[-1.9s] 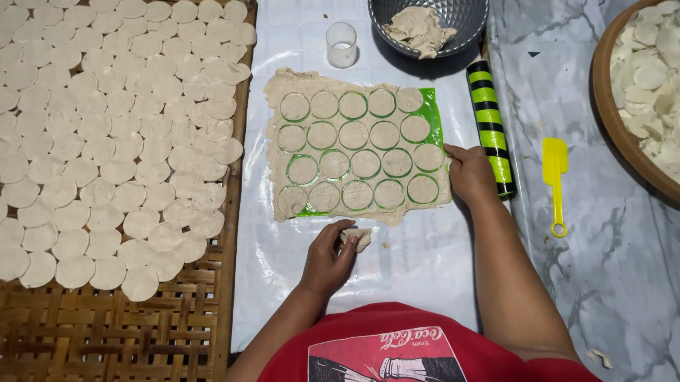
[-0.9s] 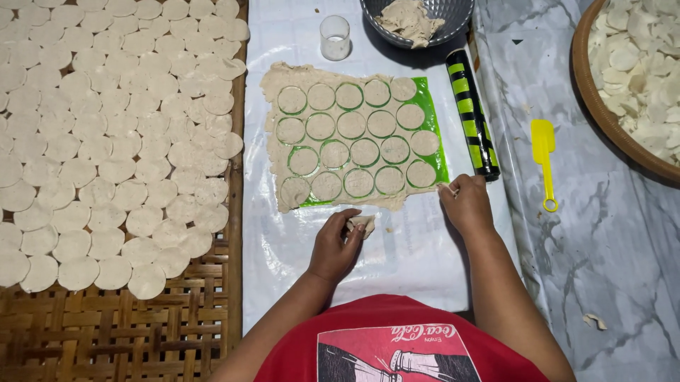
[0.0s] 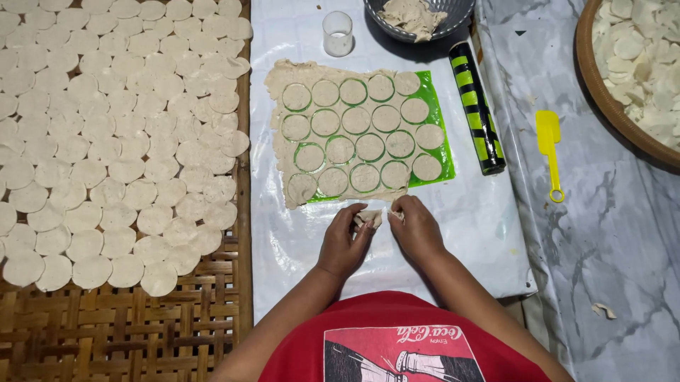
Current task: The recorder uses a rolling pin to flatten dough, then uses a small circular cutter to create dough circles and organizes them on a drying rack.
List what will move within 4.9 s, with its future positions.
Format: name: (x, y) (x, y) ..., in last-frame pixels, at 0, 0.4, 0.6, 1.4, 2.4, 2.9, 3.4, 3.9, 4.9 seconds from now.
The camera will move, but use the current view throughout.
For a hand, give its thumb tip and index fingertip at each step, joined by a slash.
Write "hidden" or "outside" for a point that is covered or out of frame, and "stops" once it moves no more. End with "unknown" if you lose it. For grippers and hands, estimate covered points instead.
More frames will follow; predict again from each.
large clump of dough trimmings: (369, 219) (366, 213) (372, 210) (355, 215) (360, 203) (261, 208) (296, 211) (288, 206) (279, 162)
left hand: (369, 224)/(364, 206) (365, 217)/(360, 202) (360, 213)/(358, 200) (361, 228)/(351, 201) (365, 218)/(357, 194) (264, 218)/(260, 202) (299, 218)/(299, 209) (289, 213)/(283, 203) (278, 165)/(274, 155)
right hand: (391, 213)/(399, 206) (379, 212)/(389, 204) (380, 214)/(399, 201) (363, 209)/(367, 201) (384, 217)/(379, 210) (385, 217)/(378, 210) (379, 216)/(373, 210) (321, 210)/(297, 198) (321, 205)/(298, 192)

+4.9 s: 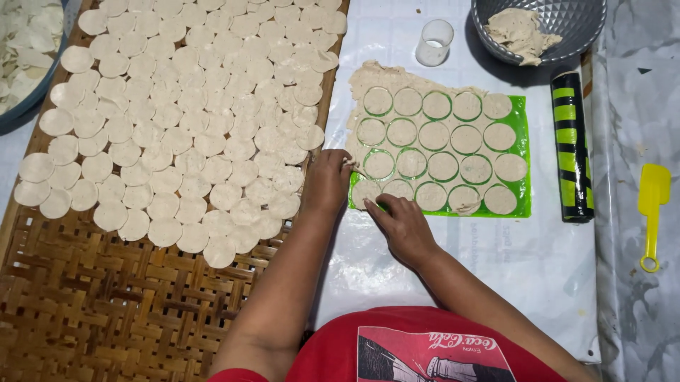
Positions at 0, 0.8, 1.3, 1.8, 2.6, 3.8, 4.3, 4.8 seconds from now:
large clump of dough trimmings: (352, 166) (340, 121) (346, 115) (357, 102) (354, 58) (376, 60) (458, 35) (498, 46)
left hand: (350, 168)/(348, 158) (334, 122)/(332, 106) (349, 117)/(344, 109) (362, 110)/(358, 94) (359, 59)/(345, 40) (355, 129)/(354, 112) stops
right hand: (384, 219)/(365, 201) (384, 213)/(371, 191) (383, 213)/(373, 192) (381, 211)/(373, 192) (384, 187)/(381, 180) (381, 81)/(383, 37) (455, 57)/(460, 20) (508, 61)/(505, 26)

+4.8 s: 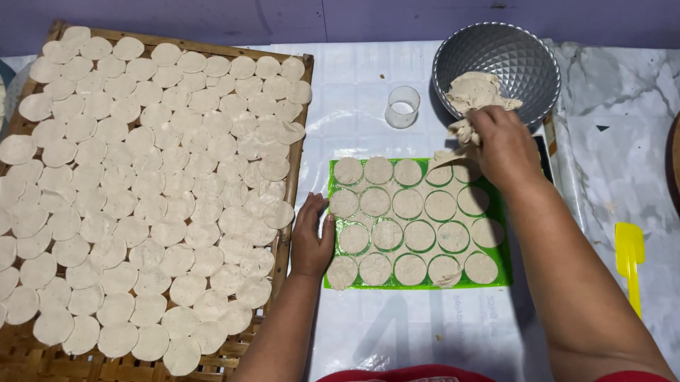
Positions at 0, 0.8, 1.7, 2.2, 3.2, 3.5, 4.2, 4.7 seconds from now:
large clump of dough trimmings: (463, 134) (366, 64) (359, 129) stops
small wad of dough scraps: hidden hidden hidden hidden (476, 201) (454, 190) (435, 189) (412, 191)
left hand: (329, 215)/(326, 200) (326, 215)/(323, 201) (324, 220)/(324, 206) (325, 253)/(333, 248) (330, 277)/(335, 278) stops
right hand: (475, 146)/(468, 115) (371, 85)/(362, 48) (509, 211)/(507, 208) (480, 228)/(482, 225) (486, 175)/(477, 181) (451, 190)/(466, 194) (438, 177)/(433, 173) (409, 188)/(420, 188)

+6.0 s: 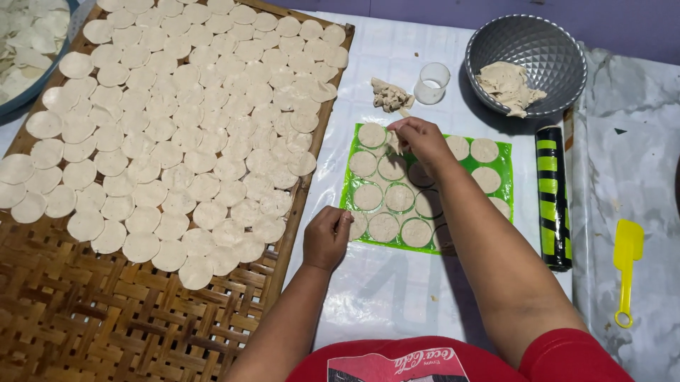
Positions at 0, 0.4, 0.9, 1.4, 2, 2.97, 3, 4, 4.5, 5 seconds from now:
small wad of dough scraps: (394, 141) (380, 155) (404, 127) (430, 169) (461, 157) (382, 172) (385, 170) (410, 214) (406, 158) (402, 103)
right hand: (396, 127)/(389, 128) (379, 155)/(384, 150) (416, 124)/(421, 115) (433, 179)/(434, 161) (470, 151)/(461, 148) (382, 176)/(387, 170) (386, 176)/(391, 169) (396, 215)/(399, 217) (377, 213)/(380, 209) (405, 112)/(400, 99)

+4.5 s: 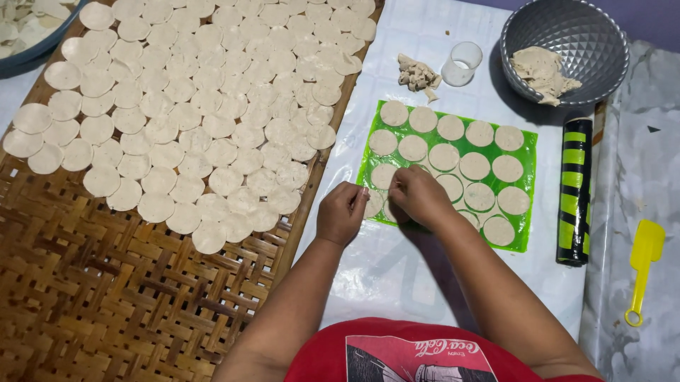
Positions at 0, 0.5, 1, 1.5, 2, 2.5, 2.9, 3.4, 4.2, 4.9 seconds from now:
small wad of dough scraps: (428, 135) (430, 76) (417, 67) hidden hidden hidden hidden hidden hidden hidden
small wad of dough scraps: hidden hidden hidden hidden hidden (494, 217) (489, 211) (474, 213) (443, 209) (432, 222)
right hand: (393, 190)/(397, 186) (432, 86)/(429, 71) (431, 70)/(418, 48) (490, 176)/(493, 176) (475, 235)/(479, 230) (497, 213)/(510, 218) (495, 209)/(500, 207) (467, 211)/(475, 215) (439, 203)/(444, 208) (442, 215)/(437, 208)

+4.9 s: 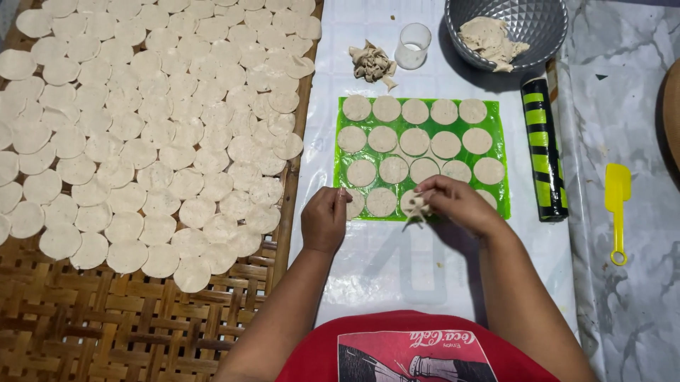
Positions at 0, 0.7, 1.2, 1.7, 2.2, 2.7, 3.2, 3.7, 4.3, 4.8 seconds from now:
small wad of dough scraps: (416, 206) (443, 158) (436, 130) (399, 144) (432, 112) (373, 51) hidden hidden hidden hidden
yellow plastic spatula: (617, 208) (617, 208) (617, 208) (617, 208) (617, 208) (617, 208) (617, 208) (611, 199) (537, 239) (527, 237)
left hand: (343, 190)/(347, 199) (342, 189)/(347, 197) (341, 189)/(346, 197) (341, 188)/(346, 197) (340, 187)/(346, 196) (345, 186)/(350, 193) (346, 187)/(352, 194) (311, 169)/(328, 180) (454, 253)/(447, 253) (475, 235)/(465, 225)
right hand: (424, 197)/(418, 191) (441, 163)/(448, 162) (440, 119)/(435, 122) (399, 149)/(404, 145) (433, 110)/(428, 107) (375, 49)/(372, 42) (445, 105)/(449, 107) (609, 215)/(622, 214) (527, 246)/(527, 223) (518, 242)/(515, 225)

